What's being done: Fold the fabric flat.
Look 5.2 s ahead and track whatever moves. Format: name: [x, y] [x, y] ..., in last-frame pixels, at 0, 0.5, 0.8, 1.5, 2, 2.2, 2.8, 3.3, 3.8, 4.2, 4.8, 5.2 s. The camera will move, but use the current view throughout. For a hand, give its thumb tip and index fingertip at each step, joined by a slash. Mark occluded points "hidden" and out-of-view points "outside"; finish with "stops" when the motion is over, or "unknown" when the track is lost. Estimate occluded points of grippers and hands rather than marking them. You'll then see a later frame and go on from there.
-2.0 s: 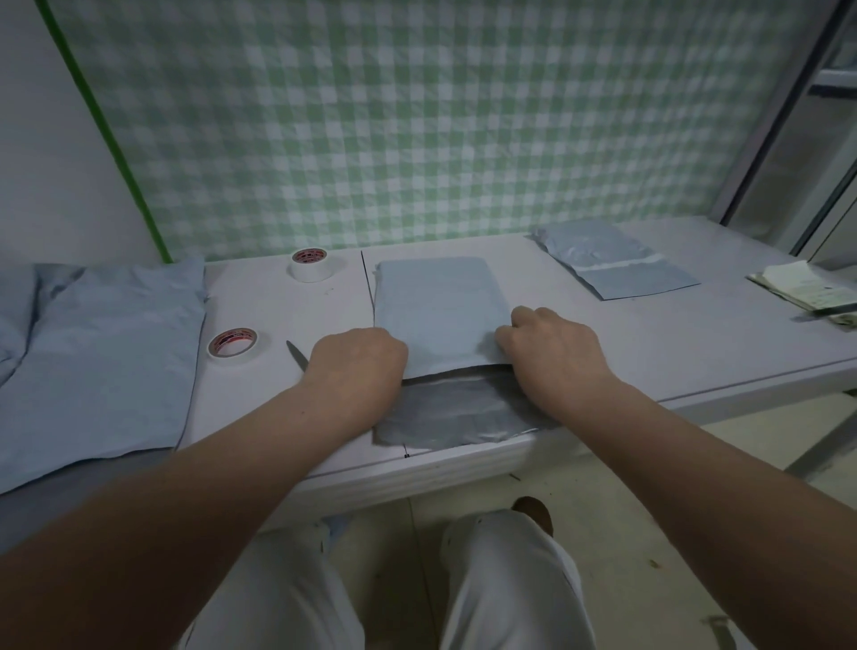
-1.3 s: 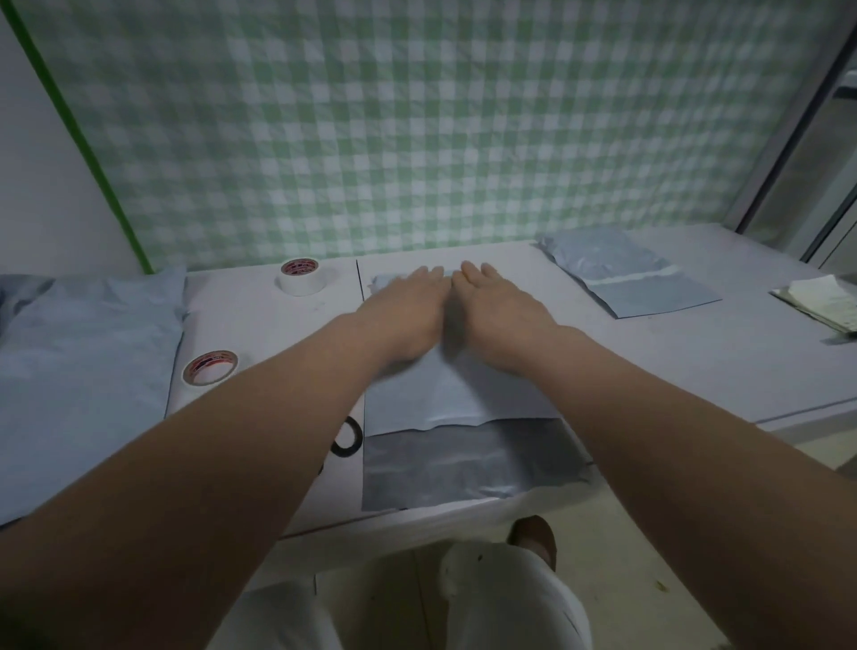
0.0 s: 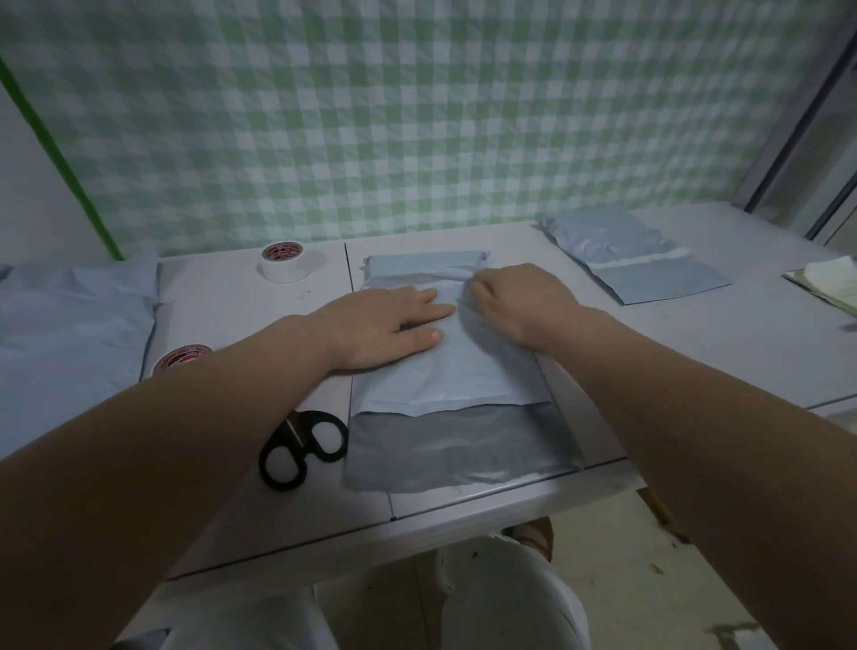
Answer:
light blue fabric pouch: [446, 359] [442, 376] [440, 345] [437, 348] [436, 376] [437, 377] [438, 360] [443, 341] [441, 334] [442, 329] stops
left hand: [441, 332]/[455, 302] [443, 359]/[431, 292] [427, 389]/[409, 301] [421, 453]/[445, 387] [418, 498]/[435, 413] [415, 483]/[426, 434] [418, 424]/[392, 431] [364, 342]/[355, 378] [364, 341]/[365, 355] [408, 361]/[416, 355] [449, 396]/[434, 343] [450, 394]/[432, 342]
right hand: [479, 282]/[492, 310] [427, 313]/[442, 300] [421, 349]/[447, 294] [443, 403]/[425, 358] [500, 359]/[451, 406] [492, 379]/[456, 418] [496, 423]/[487, 423] [510, 364]/[512, 367] [524, 350]/[544, 377] stops

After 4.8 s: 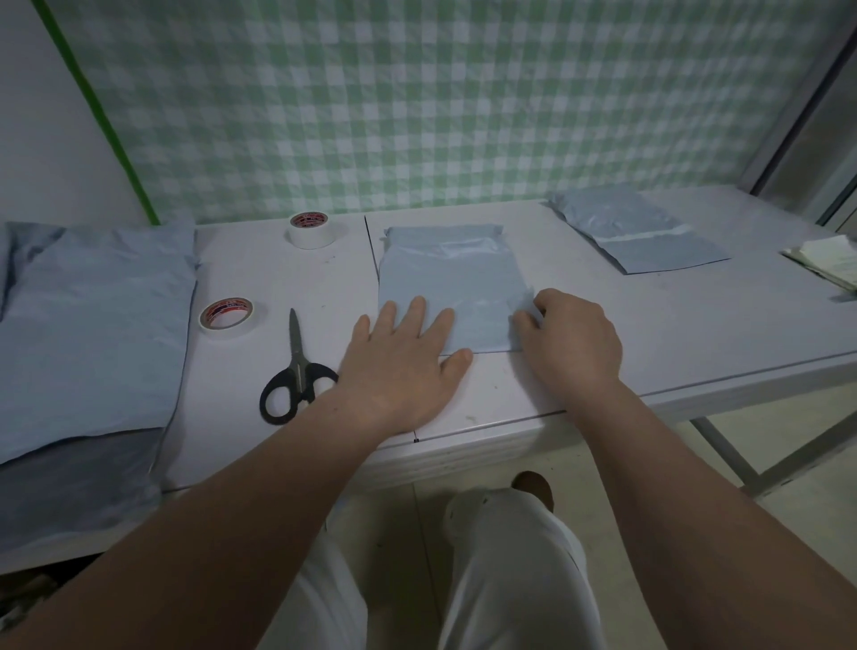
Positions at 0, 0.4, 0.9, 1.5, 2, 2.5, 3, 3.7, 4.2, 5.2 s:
left hand: [463, 346]/[450, 302] [464, 344]/[448, 301] [464, 344]/[448, 301] [450, 341]/[445, 299] [392, 323]/[392, 325] [383, 311]/[393, 305] [431, 331]/[440, 300] [430, 333]/[432, 296] [431, 333]/[433, 296] [414, 338]/[449, 347]
right hand: [534, 308]/[546, 332] [533, 307]/[546, 331] [535, 305]/[546, 330] [453, 319]/[437, 315] [446, 337]/[456, 342] [448, 336]/[454, 338] [444, 337]/[436, 299] [564, 342]/[546, 303] [502, 364]/[491, 371] [521, 362]/[513, 376]

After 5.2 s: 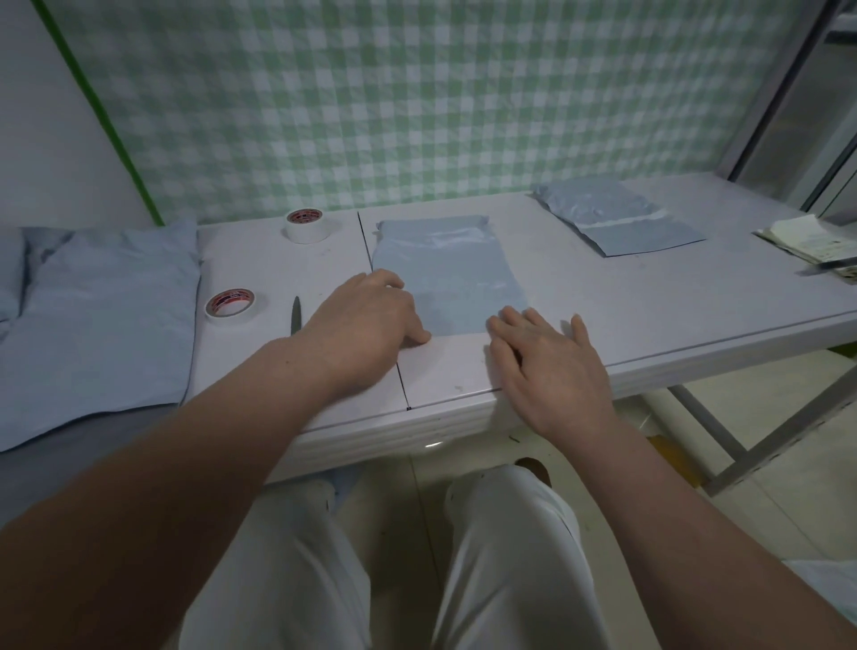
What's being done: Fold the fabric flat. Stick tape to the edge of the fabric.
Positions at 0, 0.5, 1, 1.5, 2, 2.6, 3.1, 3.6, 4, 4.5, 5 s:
thin white tape roll: [230, 304] [230, 304] [230, 304] [230, 304] [230, 304] [333, 267] [415, 237] [394, 215] [395, 215] [398, 221] [402, 222]
left hand: [406, 319]/[439, 328] [347, 332]/[387, 333] [349, 342]/[371, 342] [341, 334]/[379, 330] [341, 337]/[374, 332] [247, 308]/[248, 282] [402, 226]/[416, 211] [373, 195]/[388, 201] [386, 209]/[394, 207] [391, 192]/[395, 207] [392, 196]/[397, 209]
right hand: [504, 337]/[498, 351] [505, 334]/[503, 356] [403, 353]/[402, 363] [521, 329]/[521, 355] [541, 322]/[540, 345] [505, 274]/[506, 255] [425, 209]/[408, 221] [403, 192]/[397, 203] [404, 201]/[384, 204] [406, 212]/[394, 210] [414, 218]/[397, 217]

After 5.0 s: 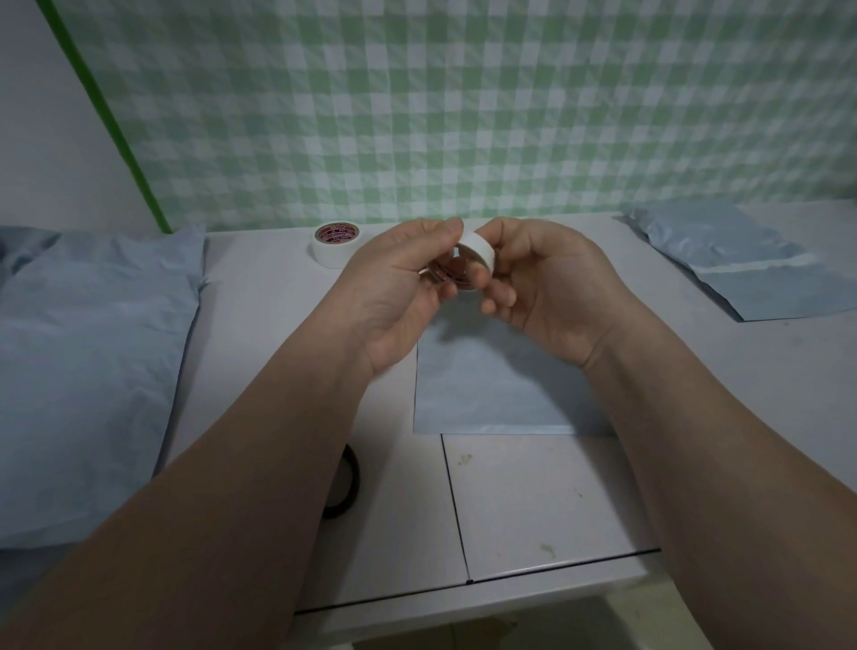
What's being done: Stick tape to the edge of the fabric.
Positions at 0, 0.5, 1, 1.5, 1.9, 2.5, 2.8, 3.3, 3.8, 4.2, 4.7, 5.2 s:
thin white tape roll: [467, 260] [463, 257] [457, 254] [459, 259] [460, 264] [466, 277] [467, 272] [470, 266] [478, 274] [479, 264] [513, 275] [530, 307]
left hand: [460, 227]/[466, 245] [452, 221]/[462, 235] [440, 222]/[457, 237] [447, 241]/[454, 197] [448, 253]/[442, 243] [448, 274]/[441, 257] [453, 271]/[448, 257] [460, 258]/[459, 263] [443, 260]/[450, 271] [446, 251]/[449, 257] [439, 258]/[433, 271] [431, 306]/[424, 319]
right hand: [489, 260]/[467, 260] [482, 248]/[451, 251] [478, 271]/[445, 248] [463, 255]/[459, 244] [463, 267]/[455, 253] [455, 287]/[446, 280] [456, 281]/[453, 269] [463, 266]/[464, 256] [472, 247]/[473, 283] [465, 260]/[494, 292] [483, 240]/[473, 256] [502, 253]/[533, 294]

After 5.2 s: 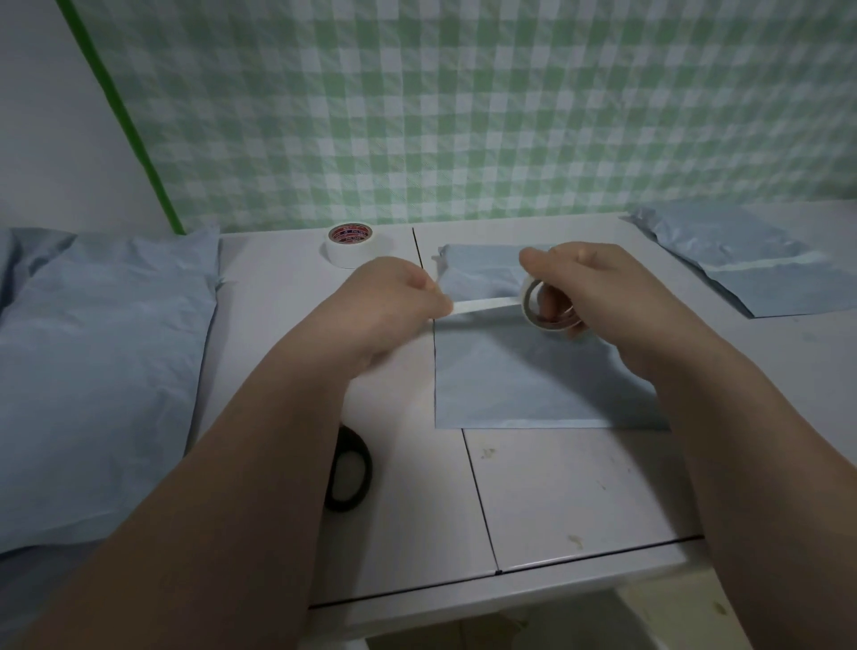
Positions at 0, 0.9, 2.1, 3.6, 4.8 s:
thin white tape roll: [550, 303] [529, 317] [514, 318] [525, 318] [569, 324]
left hand: [449, 303]/[442, 316] [439, 330]/[426, 338] [432, 327]/[419, 332] [519, 377]/[474, 317] [517, 377]/[475, 318]
right hand: [520, 251]/[551, 291] [490, 315]/[519, 333] [482, 327]/[510, 337] [519, 318]/[516, 318] [539, 303]/[578, 313]

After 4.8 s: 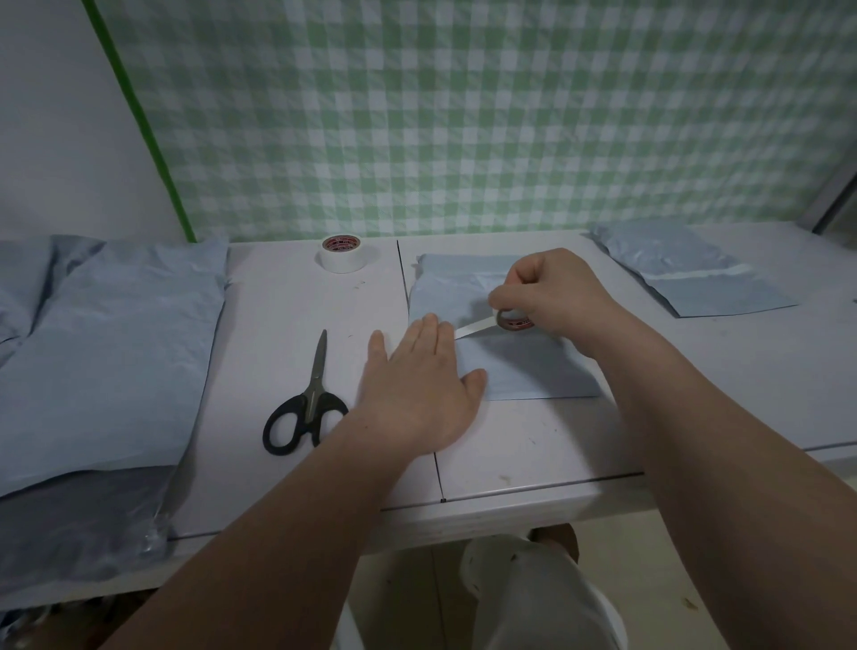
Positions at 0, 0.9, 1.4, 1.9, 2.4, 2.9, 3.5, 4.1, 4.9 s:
thin white tape roll: [516, 316] [513, 332] [508, 313] [519, 315] [505, 321] [502, 327] [536, 328] [530, 319] [526, 318]
left hand: [474, 360]/[443, 313] [475, 362]/[444, 313] [493, 359]/[482, 318] [502, 353]/[480, 316] [489, 363]/[477, 320] [499, 368]/[476, 320] [497, 368]/[474, 319] [498, 368]/[491, 321] [477, 360]/[463, 322]
right hand: [493, 300]/[521, 307] [503, 320]/[509, 326] [486, 321]/[501, 326] [513, 328]/[517, 304] [511, 323]/[499, 305] [489, 293]/[493, 317] [508, 301]/[526, 318] [510, 309]/[517, 320] [509, 316]/[517, 315]

